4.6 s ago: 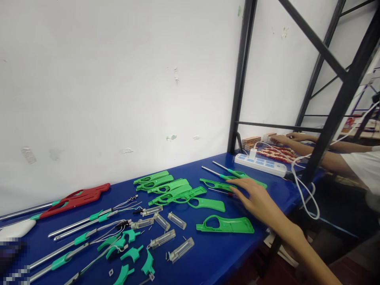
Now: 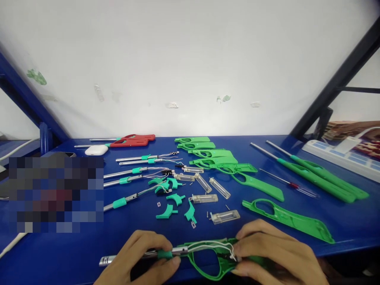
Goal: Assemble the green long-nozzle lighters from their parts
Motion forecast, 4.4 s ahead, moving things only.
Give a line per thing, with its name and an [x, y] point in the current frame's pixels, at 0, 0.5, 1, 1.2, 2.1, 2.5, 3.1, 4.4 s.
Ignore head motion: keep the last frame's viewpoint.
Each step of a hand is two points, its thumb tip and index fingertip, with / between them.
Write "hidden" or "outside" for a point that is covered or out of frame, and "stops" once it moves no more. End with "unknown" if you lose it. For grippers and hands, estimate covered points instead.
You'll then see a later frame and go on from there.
green lighter housing half: [229, 255] [224, 241] [226, 241] [226, 241] [226, 239] stops
metal nozzle with teal collar and wires: [163, 254] [162, 238] [176, 236] [176, 236] [149, 237] [138, 238] [147, 231] [146, 232]
teal trigger: [190, 212] [190, 212] [190, 214] [192, 213] [205, 230] [212, 239] [214, 237] [214, 237]
right hand: [234, 263]/[238, 261] [233, 247]/[230, 246] [233, 242]/[229, 245] [232, 244]/[229, 245] [232, 238]/[230, 242] [231, 240]/[231, 244] [231, 240]/[230, 243] [234, 240]/[226, 241]

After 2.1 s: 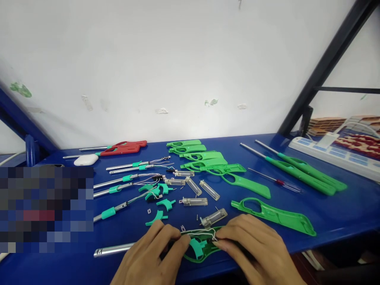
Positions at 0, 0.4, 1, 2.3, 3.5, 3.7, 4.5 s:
metal nozzle with teal collar and wires: [140, 246] [128, 248] [138, 240] [135, 241] [149, 237] [146, 238] [146, 246]
teal trigger: [195, 234] [201, 243] [203, 240] [203, 240] [197, 244] stops
right hand: [218, 240]/[218, 244] [218, 242]/[218, 246] [218, 242]/[217, 245] [220, 242]/[213, 243] [232, 235]/[224, 235] [228, 232]/[222, 231] [217, 240]/[213, 239]

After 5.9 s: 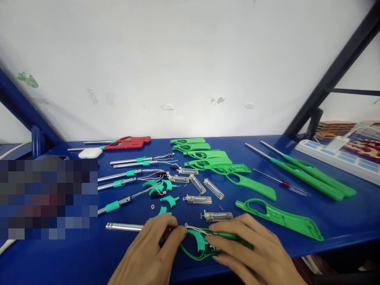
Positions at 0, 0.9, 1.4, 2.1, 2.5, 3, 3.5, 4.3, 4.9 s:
metal nozzle with teal collar and wires: [138, 228] [134, 229] [134, 229] [134, 229] [132, 231] [118, 240] [146, 238] stops
clear fuel tank: [218, 215] [215, 214] [205, 214] [206, 214] [207, 215] [218, 210] [218, 208] [219, 213] [223, 207]
small metal valve lever: [153, 207] [153, 207] [153, 207] [153, 207] [153, 207] hidden hidden hidden [147, 200]
left hand: [158, 245]/[184, 230] [177, 227]/[190, 229] [174, 228]/[188, 233] [178, 229]/[189, 225] [180, 225]/[190, 230] [171, 227]/[185, 222] [156, 209]/[163, 210] [148, 202]/[155, 207] [138, 203]/[145, 207]
right hand: [221, 252]/[208, 242] [233, 226]/[210, 231] [215, 215]/[200, 215] [205, 218]/[198, 226] [207, 217]/[194, 214] [218, 211]/[212, 213] [218, 211]/[209, 204] [217, 215]/[213, 212] [221, 210]/[219, 206]

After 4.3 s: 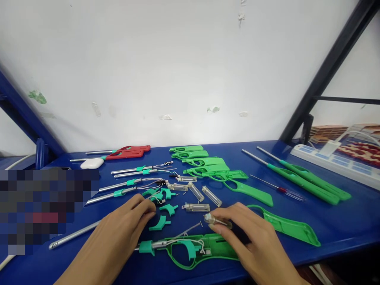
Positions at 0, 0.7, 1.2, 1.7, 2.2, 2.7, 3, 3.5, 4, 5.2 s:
metal nozzle with teal collar and wires: [147, 247] [147, 247] [147, 247] [147, 247] [147, 247] [147, 247] [147, 247] [132, 247] [134, 248] [138, 247]
clear fuel tank: [217, 220] [221, 214] [223, 226] [209, 242] [206, 243] [209, 245] [209, 243] [222, 220] [216, 230] [213, 231]
small metal valve lever: hidden [147, 209] [179, 219] [197, 239] [197, 244] [200, 250] [202, 248] [208, 218] [203, 232] [200, 233]
left hand: [148, 211]/[155, 216] [138, 212]/[146, 217] [173, 219]/[183, 218] [195, 234]/[200, 249] [197, 237]/[198, 250] unknown
right hand: [215, 222]/[211, 219] [219, 217]/[217, 213] [216, 227]/[217, 227] [211, 239]/[206, 238] [210, 246]/[205, 242] [218, 232]/[210, 251] [219, 235]/[209, 240] [224, 221]/[214, 215] [219, 229]/[207, 227] [214, 233]/[204, 228]

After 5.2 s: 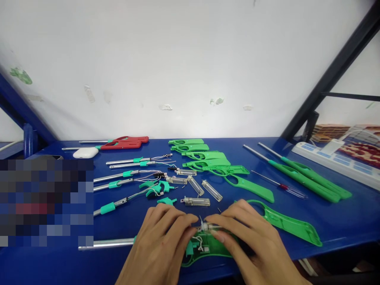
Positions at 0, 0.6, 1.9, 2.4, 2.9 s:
clear fuel tank: [214, 227] [211, 230] [214, 230] [214, 235] [214, 236]
right hand: [215, 229]/[203, 224] [216, 232]/[203, 225] [219, 227]/[208, 222] [221, 234]/[205, 228] [216, 238]/[207, 239]

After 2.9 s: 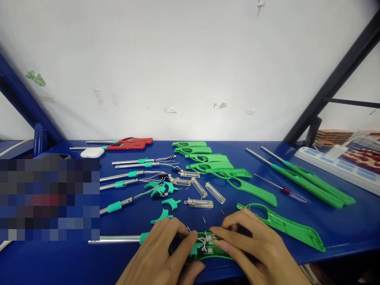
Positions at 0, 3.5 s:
green lighter housing half: [216, 249] [210, 257]
green lighter cover half: [283, 226] [211, 241]
right hand: [220, 240]/[210, 240] [222, 257]/[213, 227]

